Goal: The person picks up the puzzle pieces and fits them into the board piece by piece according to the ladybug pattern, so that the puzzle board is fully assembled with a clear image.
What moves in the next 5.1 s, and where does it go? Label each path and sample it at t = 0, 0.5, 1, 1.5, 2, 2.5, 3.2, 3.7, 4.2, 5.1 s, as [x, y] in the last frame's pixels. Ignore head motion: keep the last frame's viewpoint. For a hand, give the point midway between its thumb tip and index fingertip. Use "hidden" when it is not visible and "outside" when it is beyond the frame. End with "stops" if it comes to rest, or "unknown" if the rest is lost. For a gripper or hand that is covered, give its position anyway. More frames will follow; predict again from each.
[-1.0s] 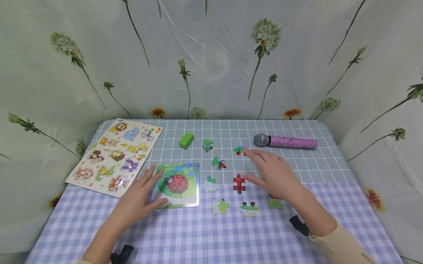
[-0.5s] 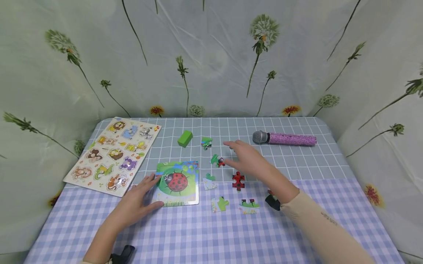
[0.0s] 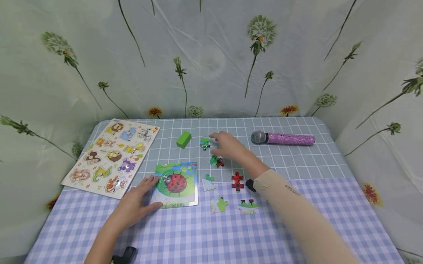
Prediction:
green puzzle piece with ladybug eyes: [206, 144] [205, 144] [206, 144] [205, 145] [205, 146] [206, 147] [196, 151] [184, 161] [177, 170] [170, 175]
right hand: [209, 144] [205, 144] [205, 145] [205, 145] [204, 146] [205, 147] [196, 152] [183, 162] [176, 170] [169, 176]

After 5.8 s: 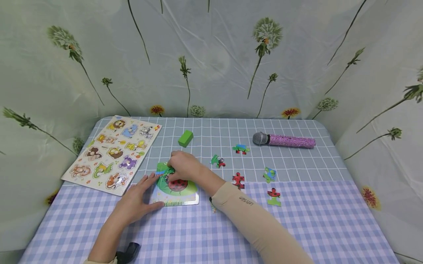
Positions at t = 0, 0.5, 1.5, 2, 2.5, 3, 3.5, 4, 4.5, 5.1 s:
right hand: [166, 176] [164, 176] [165, 174] [165, 173] [185, 156] [220, 146] [235, 150] [238, 151] stops

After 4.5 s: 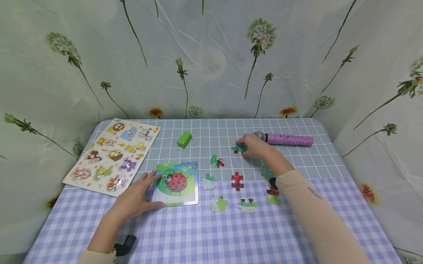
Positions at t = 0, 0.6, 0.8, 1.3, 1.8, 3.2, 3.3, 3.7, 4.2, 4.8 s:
blue, green and red puzzle piece: [239, 149] [239, 149] [239, 150] [235, 149] [224, 150] [184, 168] [182, 169] [178, 171] [175, 171] [174, 171]
right hand: [237, 150] [237, 151] [237, 151] [233, 151] [222, 151] [181, 170] [179, 171] [174, 174] stops

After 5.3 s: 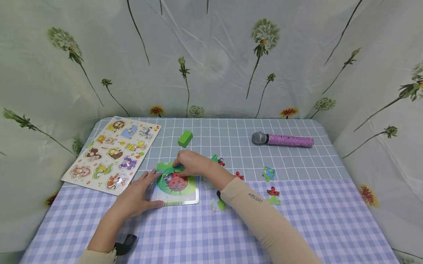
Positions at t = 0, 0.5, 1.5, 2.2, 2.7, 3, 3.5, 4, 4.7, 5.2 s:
left hand: [161, 191] [161, 190] [160, 189] [161, 190] [168, 185] [172, 186] unknown
right hand: [172, 173] [172, 173] [180, 167] [216, 161] [246, 163] [259, 168] [266, 173] [267, 174] stops

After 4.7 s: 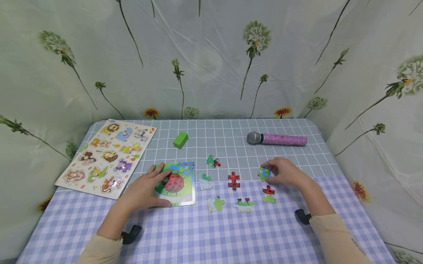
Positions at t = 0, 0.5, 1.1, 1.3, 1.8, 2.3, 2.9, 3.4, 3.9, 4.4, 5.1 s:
blue and light green corner puzzle piece: [264, 173] [264, 173] [254, 170] [247, 168] [230, 167] [211, 166] [194, 168] [188, 171] stops
right hand: [262, 175] [263, 175] [254, 171] [247, 170] [228, 168] [209, 167] [193, 168] [186, 172] [185, 172] stops

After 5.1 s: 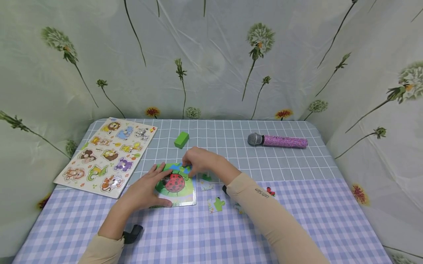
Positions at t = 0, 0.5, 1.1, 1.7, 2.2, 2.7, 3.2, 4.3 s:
right hand: [184, 173] [184, 172] [195, 163] [208, 163] [209, 164] stops

